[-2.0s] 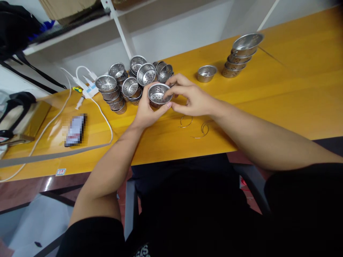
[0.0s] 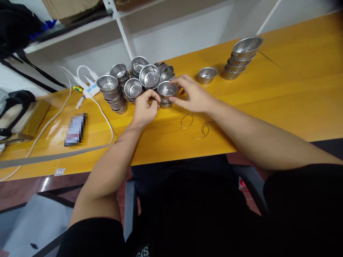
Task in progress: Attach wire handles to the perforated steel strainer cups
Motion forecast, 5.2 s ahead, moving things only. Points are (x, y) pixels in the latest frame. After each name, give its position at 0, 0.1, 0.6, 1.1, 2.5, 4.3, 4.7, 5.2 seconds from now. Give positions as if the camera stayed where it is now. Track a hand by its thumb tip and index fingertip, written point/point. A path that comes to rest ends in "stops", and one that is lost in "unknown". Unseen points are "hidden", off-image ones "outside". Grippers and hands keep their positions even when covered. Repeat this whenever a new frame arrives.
perforated steel strainer cup: (207, 75) (207, 75) (205, 75) hidden (169, 113) (169, 113) (170, 112) (171, 111)
curved wire handle: (186, 121) (186, 121) (186, 121) (186, 121) (186, 121) (209, 103) (205, 101) (202, 95)
left hand: (156, 102)/(157, 102) (160, 110)/(162, 112) (160, 117)/(164, 118) (165, 118)/(169, 115) (174, 126)/(176, 107) (174, 126)/(176, 108) (173, 126)/(175, 105) (175, 127)/(171, 104)
right hand: (166, 103)/(165, 87) (168, 98)/(168, 82) (197, 79)/(207, 79) unknown

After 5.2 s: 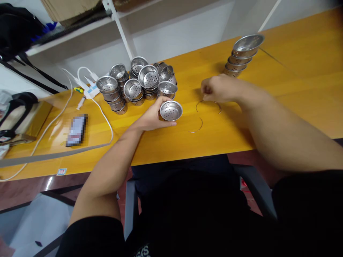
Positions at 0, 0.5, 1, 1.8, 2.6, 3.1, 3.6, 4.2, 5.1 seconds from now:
perforated steel strainer cup: (171, 111) (170, 109) (168, 108) (165, 103) (166, 101) (163, 100) (162, 99) (159, 96) (100, 74)
curved wire handle: (203, 94) (199, 85) (192, 86) (175, 84) (172, 94) (168, 98) (166, 98) (164, 95) hidden
left hand: (175, 127)/(171, 104) (171, 125)/(170, 101) (177, 125)/(172, 100) (176, 118)/(166, 94) (178, 114)/(166, 89) (174, 112)/(165, 90) (172, 111)/(164, 89) (172, 107)/(161, 84) (113, 76)/(100, 57)
right hand: (203, 97)/(201, 96) (195, 84)/(193, 84) (182, 86)/(191, 84) (170, 88)/(175, 85) (159, 97)/(170, 94) (166, 110)/(171, 100) (163, 110)/(169, 102) (164, 106)/(166, 101) (169, 95)/(165, 85)

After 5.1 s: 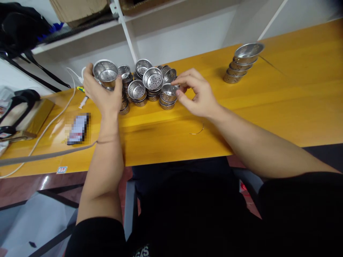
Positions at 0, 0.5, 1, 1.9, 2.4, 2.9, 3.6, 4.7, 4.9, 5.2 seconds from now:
perforated steel strainer cup: (249, 52) (249, 52) (249, 52) (246, 52) (249, 49) (214, 56) (169, 104) (160, 102) stops
curved wire handle: (203, 106) (203, 106) (203, 106) (203, 106) (203, 106) (203, 106) hidden (204, 105) (205, 96) (199, 97)
left hand: (118, 76)/(107, 58) (118, 80)/(99, 70) (129, 86)/(117, 65) (170, 117)/(170, 114) (168, 113)/(169, 109) (172, 114)/(170, 112) (174, 123)/(171, 96) (166, 114)/(162, 96) stops
right hand: (173, 97)/(169, 87) (170, 99)/(170, 93) (171, 97)/(170, 92) (230, 70)/(252, 39) (235, 71)/(256, 38) (197, 74)/(218, 37) (173, 121)/(166, 93) (214, 103)/(216, 106) (208, 106)/(213, 105) (204, 102)/(206, 102)

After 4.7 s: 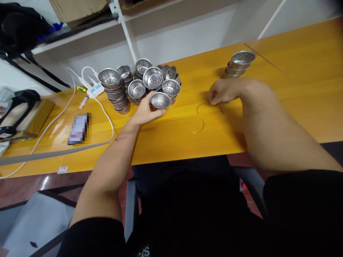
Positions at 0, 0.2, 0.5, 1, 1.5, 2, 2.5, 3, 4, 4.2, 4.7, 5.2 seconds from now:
perforated steel strainer cup: (160, 101) (160, 101) (160, 101) (160, 100) (160, 99) (166, 101) (169, 102) (168, 102) (166, 102) stops
curved wire handle: (204, 104) (206, 95) (199, 96) (192, 89) (188, 88) (183, 94) (176, 95) (176, 97) (173, 100) stops
left hand: (166, 113)/(162, 96) (167, 113)/(161, 96) (167, 114)/(161, 96) (166, 113)/(161, 95) (164, 115)/(159, 93) (168, 116)/(167, 95) (177, 116)/(168, 93) (178, 116)/(167, 92) (176, 113)/(167, 93) stops
right hand: (214, 102)/(216, 105) (208, 105)/(214, 104) (204, 101)/(206, 101) (188, 89)/(189, 85) (178, 90)/(187, 86) (169, 95)/(179, 93) (163, 100)/(174, 96) (164, 100)/(176, 96) (170, 108)/(175, 101) (169, 109)/(175, 102) (167, 110)/(174, 102) (166, 111)/(174, 103)

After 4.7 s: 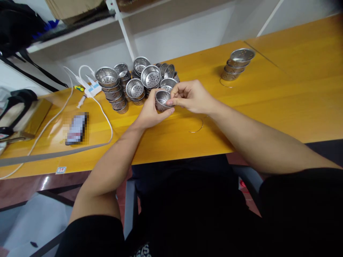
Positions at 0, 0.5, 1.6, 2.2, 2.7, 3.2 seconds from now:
perforated steel strainer cup: (164, 99) (163, 100) (164, 96) (146, 48) (143, 62) (150, 61)
left hand: (175, 109)/(165, 93) (174, 111)/(164, 94) (171, 110)/(163, 89) (173, 102)/(165, 107) stops
right hand: (165, 110)/(173, 101) (164, 110)/(173, 103) (168, 111)/(168, 103) (154, 56)/(151, 54) (152, 64)/(148, 63) (163, 52)/(155, 48)

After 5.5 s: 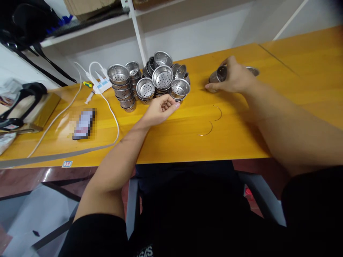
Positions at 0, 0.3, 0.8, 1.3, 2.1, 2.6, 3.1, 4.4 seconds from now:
perforated steel strainer cup: hidden (230, 61) (186, 109) (182, 110) (181, 110) (179, 110) (179, 110) (178, 107)
curved wire handle: (209, 131) (209, 131) (209, 131) (206, 133) (204, 121) (205, 122) (203, 122) (195, 83)
left hand: (179, 105)/(173, 107) (181, 110)/(175, 108) (185, 126)/(187, 102) (181, 125)/(181, 104) (185, 125)/(182, 105) (186, 126)/(182, 104) (185, 127)/(183, 104) (182, 122)/(180, 98)

